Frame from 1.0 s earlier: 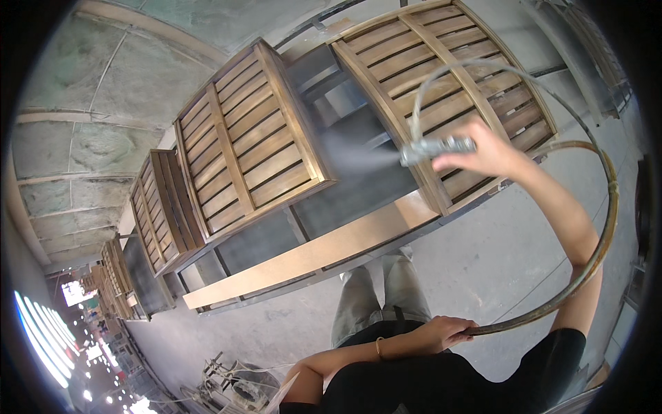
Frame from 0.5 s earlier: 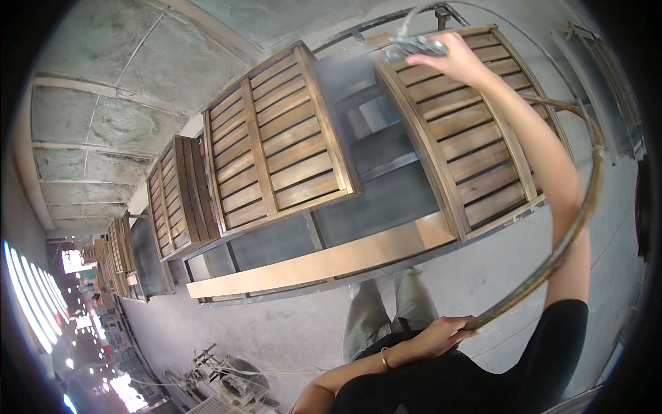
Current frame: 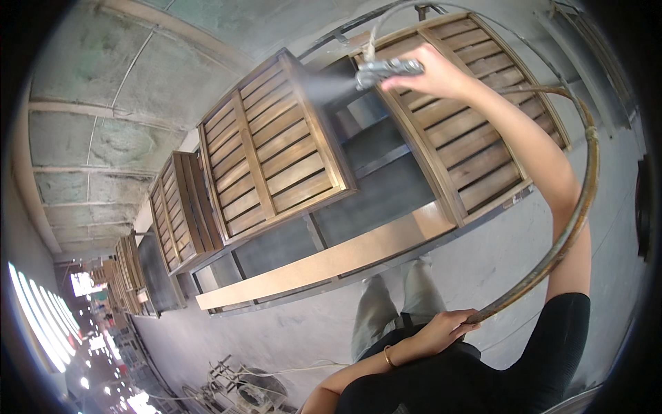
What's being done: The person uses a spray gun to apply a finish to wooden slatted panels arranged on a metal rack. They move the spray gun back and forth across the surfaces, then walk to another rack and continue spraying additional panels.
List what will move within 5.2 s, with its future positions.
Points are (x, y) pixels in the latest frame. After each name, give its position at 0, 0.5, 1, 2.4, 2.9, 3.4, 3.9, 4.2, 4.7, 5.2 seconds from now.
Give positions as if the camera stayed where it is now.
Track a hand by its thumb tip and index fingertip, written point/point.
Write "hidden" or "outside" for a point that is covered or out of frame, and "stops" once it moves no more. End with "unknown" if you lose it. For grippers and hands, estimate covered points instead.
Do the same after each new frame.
metal spray gun: (388, 70) (479, 288) (460, 314) (552, 286) (608, 222) (585, 233) (531, 122) (563, 85) (596, 156) (601, 148)
brown and grey sprayer hose bundle: (592, 171) (555, 403) outside (560, 399) hidden hidden hidden hidden hidden hidden
left hand: (473, 328)/(475, 319) (426, 403)/(434, 395) outside (505, 395)/(511, 389) (522, 388)/(525, 380) (517, 390)/(520, 383) (459, 406)/(470, 399) (450, 389)/(458, 385) (444, 409)/(457, 404) (472, 397)/(486, 388)
right hand: (385, 90)/(388, 75) (471, 302)/(483, 282) (454, 322)/(463, 319) (546, 290)/(547, 288) (603, 227)/(604, 234) (584, 229)/(596, 208) (485, 97)/(510, 99) (534, 67)/(565, 79) (581, 138)/(594, 162) (593, 131)/(597, 152)

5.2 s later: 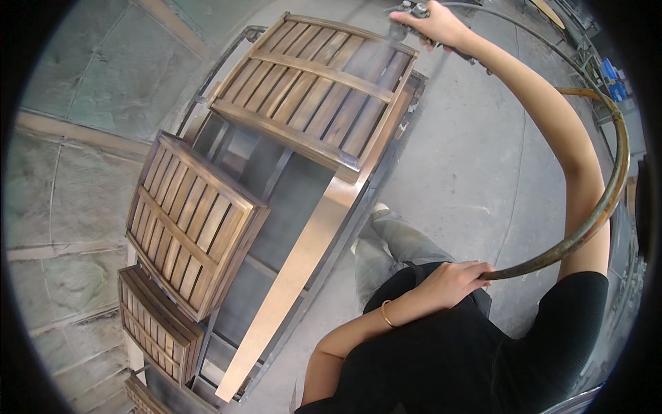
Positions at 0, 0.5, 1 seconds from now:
metal spray gun: (412, 23) (377, 20) outside
brown and grey sprayer hose bundle: (622, 155) (587, 89) (560, 59)
left hand: (485, 287)/(490, 269) (504, 221)/(501, 208) (486, 190)/(481, 179)
right hand: (391, 17)/(415, 29) (358, 16)/(380, 27) outside

